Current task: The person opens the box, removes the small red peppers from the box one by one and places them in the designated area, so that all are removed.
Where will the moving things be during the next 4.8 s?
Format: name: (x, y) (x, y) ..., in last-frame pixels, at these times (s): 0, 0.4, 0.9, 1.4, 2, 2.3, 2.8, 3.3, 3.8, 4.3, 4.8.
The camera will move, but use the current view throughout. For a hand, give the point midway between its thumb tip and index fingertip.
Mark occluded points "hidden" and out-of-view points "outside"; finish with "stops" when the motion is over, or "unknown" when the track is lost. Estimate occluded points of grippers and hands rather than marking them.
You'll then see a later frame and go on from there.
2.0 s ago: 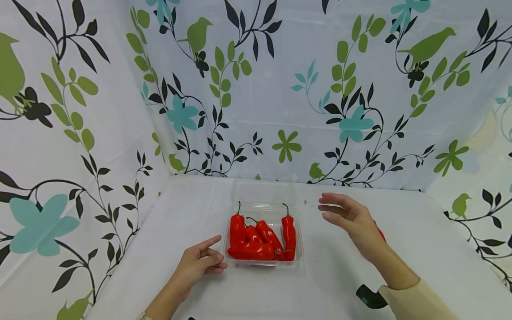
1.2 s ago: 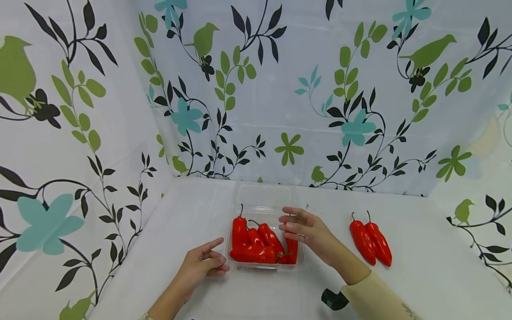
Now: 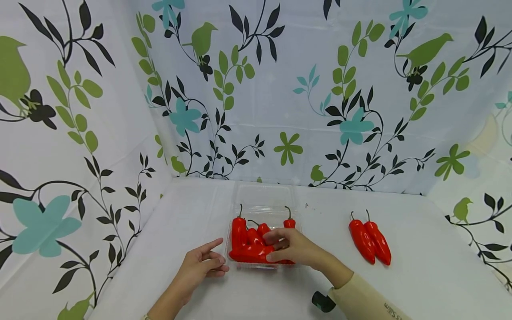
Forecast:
red pepper: (254, 254) (254, 254) (254, 253) (256, 249) (263, 239) (272, 239) (287, 230) (302, 230) (323, 229) (354, 227) (382, 225)
right hand: (261, 246) (262, 250) (261, 250) (264, 240) (272, 223) (276, 219) (290, 206) (303, 206) (324, 203) (355, 202) (383, 200)

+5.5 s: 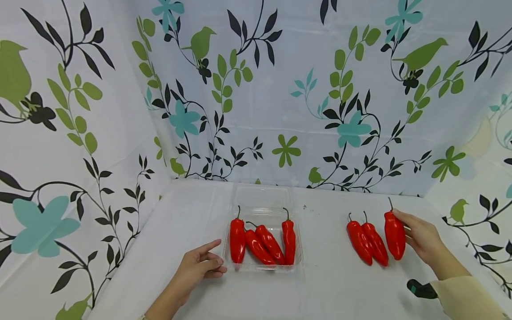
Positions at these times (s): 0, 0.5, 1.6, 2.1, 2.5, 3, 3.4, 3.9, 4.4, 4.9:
red pepper: (394, 235) (396, 243) (391, 244) (389, 246) stops
right hand: (390, 211) (390, 219) (384, 226) (384, 227) (389, 224) (376, 208) (344, 202) (292, 214) (264, 212) (247, 215)

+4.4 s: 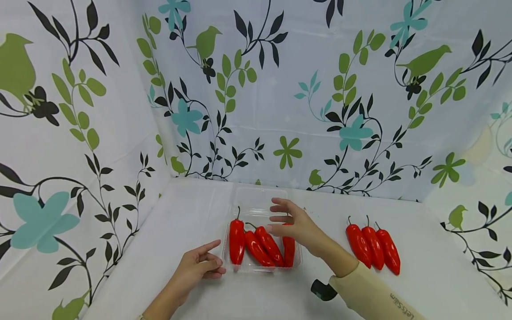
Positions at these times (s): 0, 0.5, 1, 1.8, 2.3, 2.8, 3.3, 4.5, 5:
red pepper: (237, 241) (237, 241) (237, 241) (237, 242) (237, 241) (236, 240) (239, 236) (257, 218) (282, 217)
right hand: (265, 213) (248, 215) (240, 220) (232, 227) (231, 226) (232, 224) (238, 218) (258, 201) (282, 199)

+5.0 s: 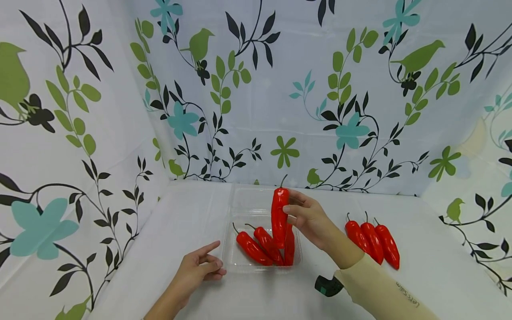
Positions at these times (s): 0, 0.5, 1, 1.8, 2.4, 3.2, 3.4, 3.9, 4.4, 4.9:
red pepper: (279, 217) (304, 223) (326, 237) (345, 267) (354, 273) (359, 275) stops
right hand: (279, 199) (303, 203) (324, 219) (341, 247) (344, 254) (352, 258) (353, 258) (345, 244) (299, 235) (269, 228)

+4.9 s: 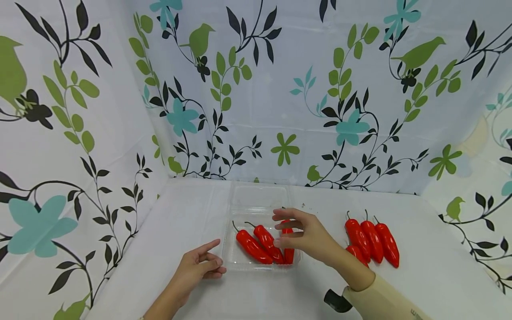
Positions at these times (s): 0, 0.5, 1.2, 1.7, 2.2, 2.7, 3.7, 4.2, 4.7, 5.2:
red pepper: (253, 247) (253, 247) (253, 247) (253, 247) (247, 247) (248, 246) (258, 239) (268, 234) (281, 232) (294, 234)
right hand: (270, 225) (258, 217) (244, 234) (239, 240) (237, 245) (240, 242) (249, 229) (263, 223) (277, 221) (289, 224)

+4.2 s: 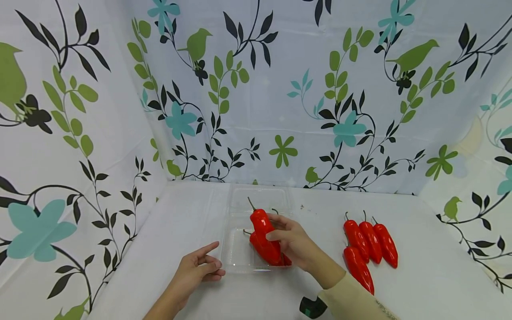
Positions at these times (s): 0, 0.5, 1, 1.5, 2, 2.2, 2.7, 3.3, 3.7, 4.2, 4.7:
red pepper: (266, 236) (279, 234) (292, 235) (320, 241) (356, 252) (366, 257) (383, 270) (387, 280) stops
right hand: (262, 224) (275, 223) (288, 226) (316, 229) (351, 237) (361, 242) (375, 253) (377, 267) stops

